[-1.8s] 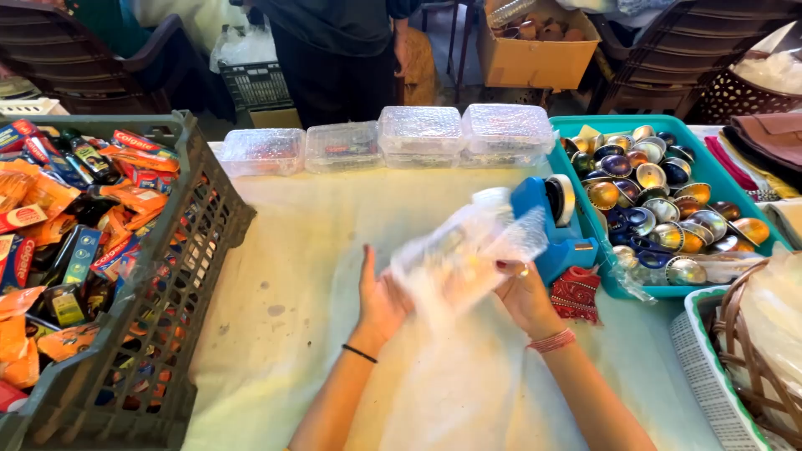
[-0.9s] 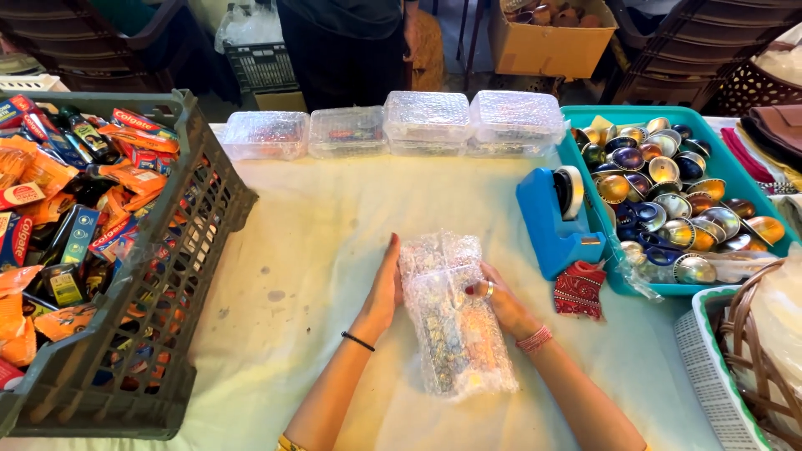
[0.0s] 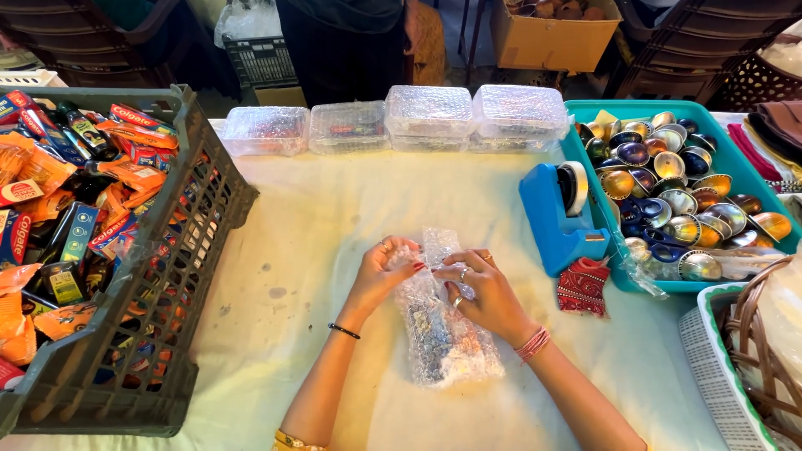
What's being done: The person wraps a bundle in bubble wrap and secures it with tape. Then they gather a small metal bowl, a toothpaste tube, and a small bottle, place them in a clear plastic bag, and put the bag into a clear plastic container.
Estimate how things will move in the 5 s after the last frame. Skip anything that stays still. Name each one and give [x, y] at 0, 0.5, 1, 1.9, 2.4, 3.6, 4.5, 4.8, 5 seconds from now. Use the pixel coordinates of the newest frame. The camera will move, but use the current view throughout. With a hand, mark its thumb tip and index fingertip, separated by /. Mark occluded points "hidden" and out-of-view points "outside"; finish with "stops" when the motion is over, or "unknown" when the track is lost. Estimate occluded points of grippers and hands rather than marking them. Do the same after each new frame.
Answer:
bubble-wrapped clear plastic container: [447, 321] [447, 322] [447, 321] [447, 317] [451, 325] [457, 336] stops
left hand: [418, 265]/[415, 250] [418, 263]/[414, 246] [424, 261]/[418, 252] [423, 267]/[398, 282] [425, 252]/[417, 248] [443, 267]/[451, 259] [442, 267]/[450, 268] [447, 266]/[440, 246] [444, 268]/[449, 262]
right hand: [453, 290]/[436, 275] [456, 299]/[433, 281] [448, 287]/[430, 270] [453, 292]/[438, 279] [451, 290]/[446, 278] [468, 272]/[466, 271] [472, 264]/[465, 259] stops

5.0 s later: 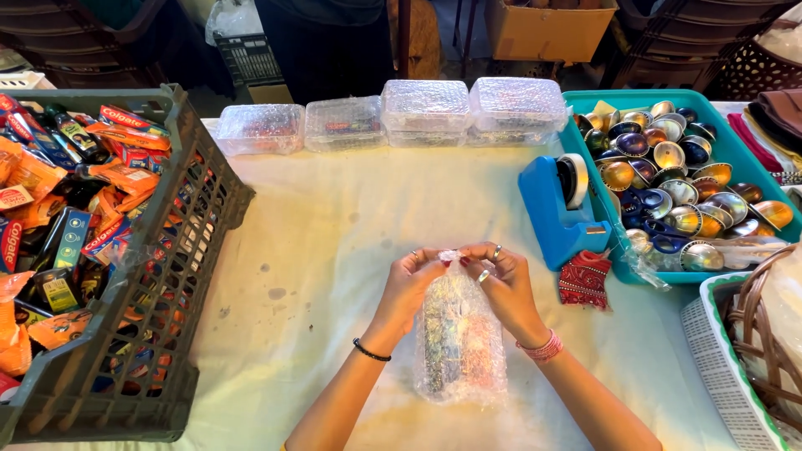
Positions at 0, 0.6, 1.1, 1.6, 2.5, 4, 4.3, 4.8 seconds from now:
bubble-wrapped clear plastic container: [460, 335] [455, 331] [455, 329] [451, 324] [454, 324] [477, 316] stops
strip of clear tape: hidden hidden hidden hidden [595, 235] [469, 256] [473, 264] hidden
left hand: [444, 265]/[448, 259] [421, 250]/[447, 259] [453, 259]/[460, 273] [437, 266]/[445, 274] [438, 264]/[446, 277] [463, 270]/[446, 262] [477, 282]/[451, 263] [475, 286]/[452, 261]
right hand: [469, 264]/[461, 257] [464, 276]/[456, 267] [473, 273]/[463, 272] [631, 197]/[630, 189] [609, 244]/[601, 249] [485, 261]/[476, 254] [490, 263]/[480, 258] [482, 275]/[490, 252]

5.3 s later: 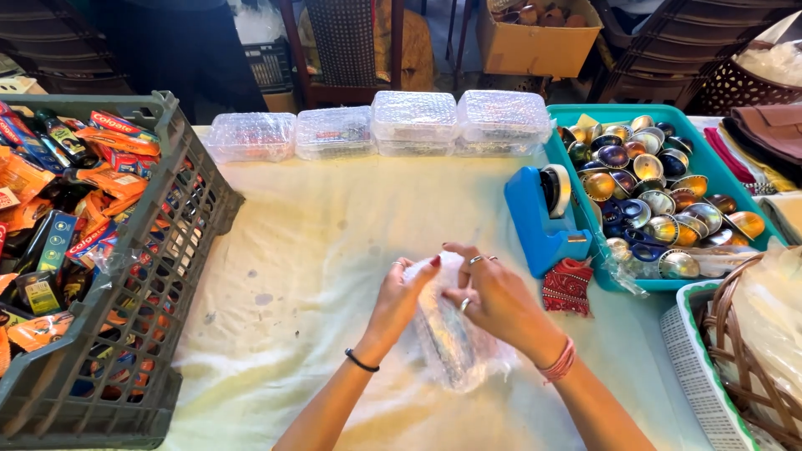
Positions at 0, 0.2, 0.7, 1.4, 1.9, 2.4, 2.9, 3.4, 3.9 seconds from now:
bubble-wrapped clear plastic container: [454, 321] [435, 277] [454, 309] [428, 244] [419, 262] [390, 335] [434, 308] [433, 322] [439, 338]
left hand: [432, 262]/[422, 274] [392, 240]/[420, 253] [428, 272]/[423, 259] [376, 238]/[382, 238] [342, 230]/[382, 230] [375, 314]/[406, 288] [436, 282]/[435, 271] [416, 257]/[421, 266] [430, 273]/[436, 266]
right hand: [445, 298]/[447, 248] [417, 322]/[437, 256] [476, 290]/[452, 249] [490, 234]/[479, 222] [448, 297]/[451, 250] [437, 314]/[415, 308] [471, 256]/[461, 231] [460, 260]/[459, 245] [459, 269]/[468, 265]

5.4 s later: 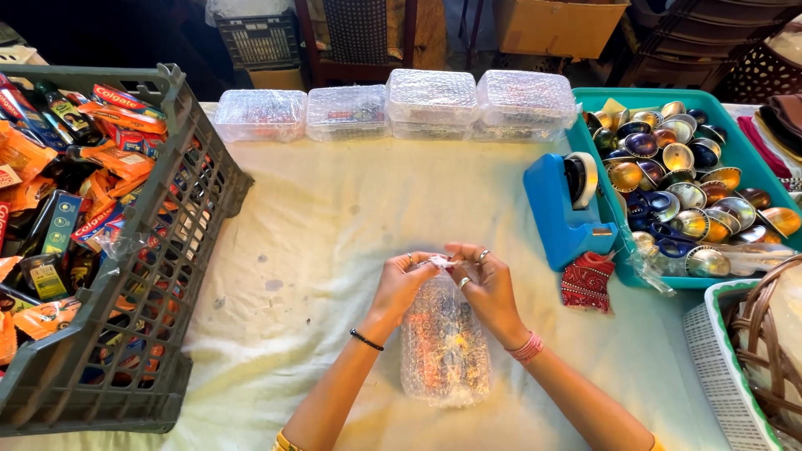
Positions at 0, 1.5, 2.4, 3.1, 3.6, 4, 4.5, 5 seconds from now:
bubble-wrapped clear plastic container: [445, 336] [434, 333] [445, 326] [445, 304] stops
strip of clear tape: hidden hidden hidden hidden hidden [596, 214] [597, 235] [578, 251]
left hand: [437, 264]/[442, 262] [425, 270]/[427, 261] [445, 272]/[431, 253] [435, 264]/[421, 249] stops
right hand: [451, 270]/[447, 250] [453, 302]/[438, 292] [451, 285]/[458, 251] [645, 206]/[658, 196] [595, 222]/[596, 223] [611, 228]/[607, 223] [613, 237]/[623, 228] [598, 247]/[611, 232]

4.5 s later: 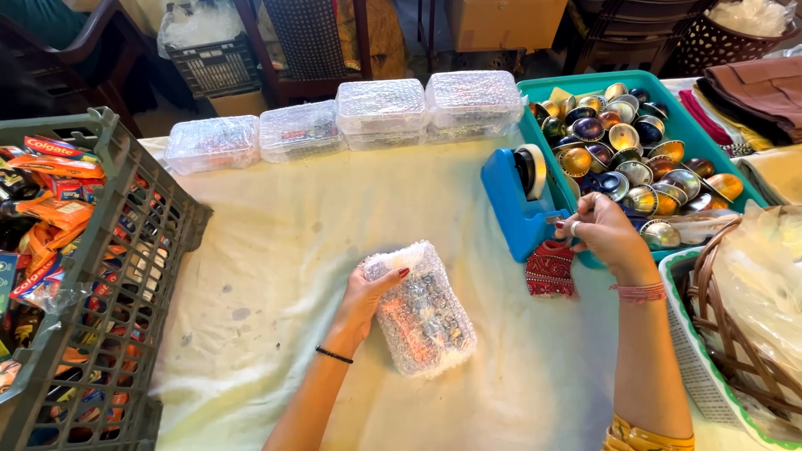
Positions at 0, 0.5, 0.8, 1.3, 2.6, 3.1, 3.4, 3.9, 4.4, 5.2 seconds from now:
bubble-wrapped clear plastic container: [420, 309] [418, 308] [432, 308] [442, 309] [456, 314] [453, 313] [452, 313] [448, 310] [433, 307] [447, 293]
strip of clear tape: [555, 222] [533, 240] [464, 268] [442, 262] hidden hidden hidden hidden hidden hidden
left hand: [403, 272]/[394, 258] [402, 266]/[391, 255] [418, 271]/[394, 250] [432, 281]/[411, 254] [441, 306]/[432, 263] [436, 301]/[427, 263] [432, 296]/[422, 262] [425, 292]/[418, 256] [409, 265]/[396, 254] [403, 269]/[407, 272]
right hand: [570, 222]/[578, 212] [551, 234]/[561, 217] [486, 269]/[484, 239] [462, 280]/[447, 254] [459, 288]/[472, 270] [451, 287]/[468, 268] [451, 292]/[471, 271] [451, 271]/[464, 262] [429, 278]/[440, 257] [471, 258]/[434, 257]

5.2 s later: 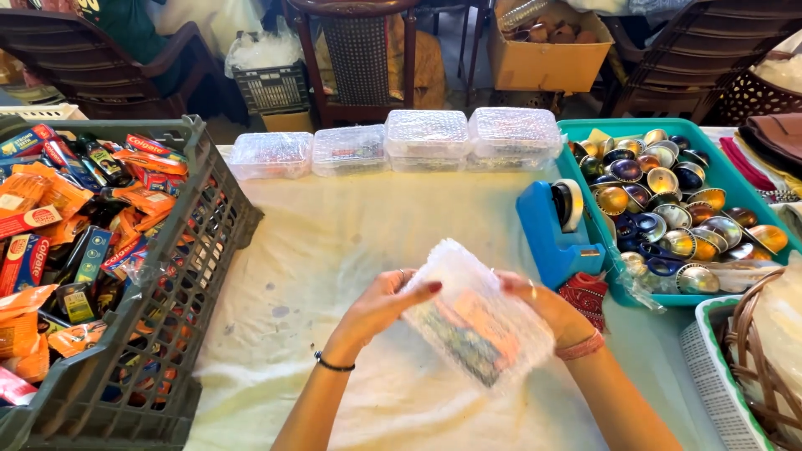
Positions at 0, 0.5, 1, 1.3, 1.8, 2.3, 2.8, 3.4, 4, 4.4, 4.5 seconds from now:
bubble-wrapped clear plastic container: [476, 314] [339, 205] [328, 141] [331, 134] [328, 132] [341, 136] stops
left hand: [437, 287]/[438, 291] [297, 212]/[304, 216] [288, 131]/[298, 145] [299, 135]/[288, 153] [303, 145]/[285, 152] [317, 150]/[284, 151] [386, 298]/[358, 265] [120, 256]/[87, 240] [101, 220]/[81, 226] [135, 229]/[121, 217] [161, 239]/[144, 226]
right hand: [503, 282]/[465, 279] [502, 259]/[484, 261] [492, 267]/[480, 264] [492, 269]/[481, 266] [483, 278]/[476, 276] [480, 273]/[471, 272] [477, 287]/[471, 284] [475, 291]/[468, 289] stops

